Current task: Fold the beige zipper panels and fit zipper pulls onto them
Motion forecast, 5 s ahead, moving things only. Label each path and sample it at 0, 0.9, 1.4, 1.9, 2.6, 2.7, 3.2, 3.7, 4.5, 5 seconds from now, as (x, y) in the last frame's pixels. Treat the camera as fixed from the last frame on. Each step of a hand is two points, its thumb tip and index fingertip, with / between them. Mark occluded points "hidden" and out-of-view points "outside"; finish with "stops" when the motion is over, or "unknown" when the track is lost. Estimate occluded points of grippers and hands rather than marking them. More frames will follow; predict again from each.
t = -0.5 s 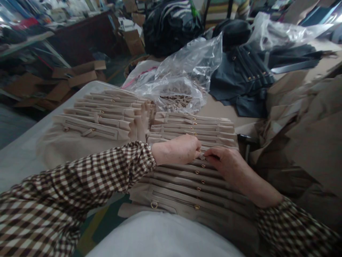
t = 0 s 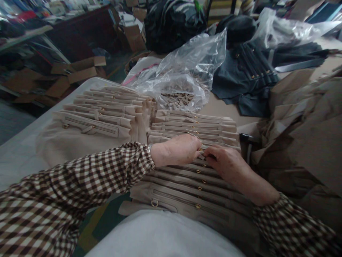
bunch of beige zipper pulls: hidden (187, 155) (184, 159) (182, 159) hidden hidden hidden (183, 165) hidden hidden
beige zipper pull: (201, 154) hidden hidden hidden (197, 139) stops
beige zipper pull: hidden hidden (201, 146) (208, 145) (203, 161) (204, 162) (202, 160) hidden hidden hidden
beige zipper pull: hidden hidden hidden hidden hidden hidden hidden hidden (209, 164) (202, 159)
left hand: (199, 152)/(194, 155) (209, 124)/(202, 143) (212, 130)/(212, 152) (212, 142)/(205, 151) (203, 160)/(197, 163) (203, 160)/(197, 163) (198, 158)/(192, 160) (208, 134)/(204, 151) (210, 163)/(202, 163) (202, 169)/(203, 175)
right hand: (209, 156)/(206, 159) (189, 147)/(189, 141) (198, 144)/(197, 145) (209, 146)/(209, 149) (212, 164)/(207, 166) (212, 164)/(208, 167) (210, 164)/(209, 165) (191, 158)/(190, 155) (210, 162)/(209, 161) (203, 168)/(205, 159)

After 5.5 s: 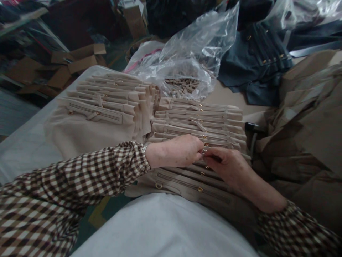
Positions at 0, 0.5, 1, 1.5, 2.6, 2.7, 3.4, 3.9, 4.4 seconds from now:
beige zipper pull: (203, 152) (202, 153) (200, 153) (196, 154) hidden hidden hidden hidden hidden
beige zipper pull: hidden hidden hidden hidden (218, 149) (214, 153) (207, 163) (203, 162) hidden
left hand: (200, 155)/(197, 160) (196, 152)/(192, 157) (194, 153)/(191, 157) (190, 149)/(186, 154) (219, 147)/(214, 151) (216, 153)/(209, 154) (203, 161)/(199, 165) (202, 158)/(196, 162) (214, 138)/(209, 143)
right hand: (206, 157)/(202, 160) (211, 157)/(207, 161) (208, 158)/(209, 164) (208, 155)/(208, 158) (222, 145)/(225, 147) (218, 155)/(214, 154) (213, 167)/(211, 169) (213, 165)/(212, 168) (198, 153)/(199, 161)

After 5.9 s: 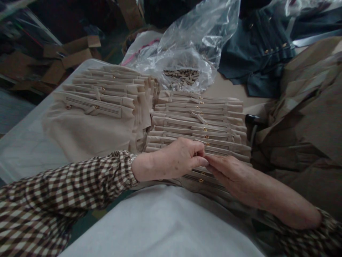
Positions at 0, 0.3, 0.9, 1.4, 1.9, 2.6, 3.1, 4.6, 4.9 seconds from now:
bunch of beige zipper pulls: hidden hidden hidden hidden hidden (194, 148) (190, 161) hidden hidden
left hand: (206, 161)/(200, 163) (205, 163)/(201, 167) (199, 162)/(193, 166) (198, 161)/(192, 166) (199, 160)/(192, 164) (205, 158)/(201, 154) (221, 134)/(217, 143) (195, 166)/(189, 172) (204, 159)/(195, 164)
right hand: (207, 167)/(200, 169) (213, 165)/(204, 166) (211, 164)/(206, 168) (211, 166)/(208, 171) (210, 166)/(208, 169) (207, 159)/(207, 164) (197, 143)/(196, 147) (210, 173)/(208, 176) (210, 167)/(208, 172)

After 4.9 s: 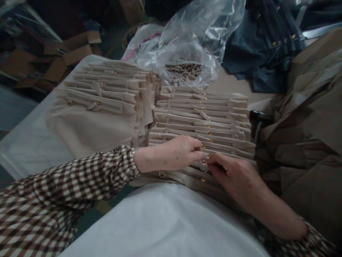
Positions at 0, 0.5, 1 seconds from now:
left hand: (207, 156)/(198, 161) (214, 118)/(212, 141) (213, 124)/(213, 148)
right hand: (213, 164)/(211, 169) (194, 152)/(193, 142) (199, 159)/(193, 161)

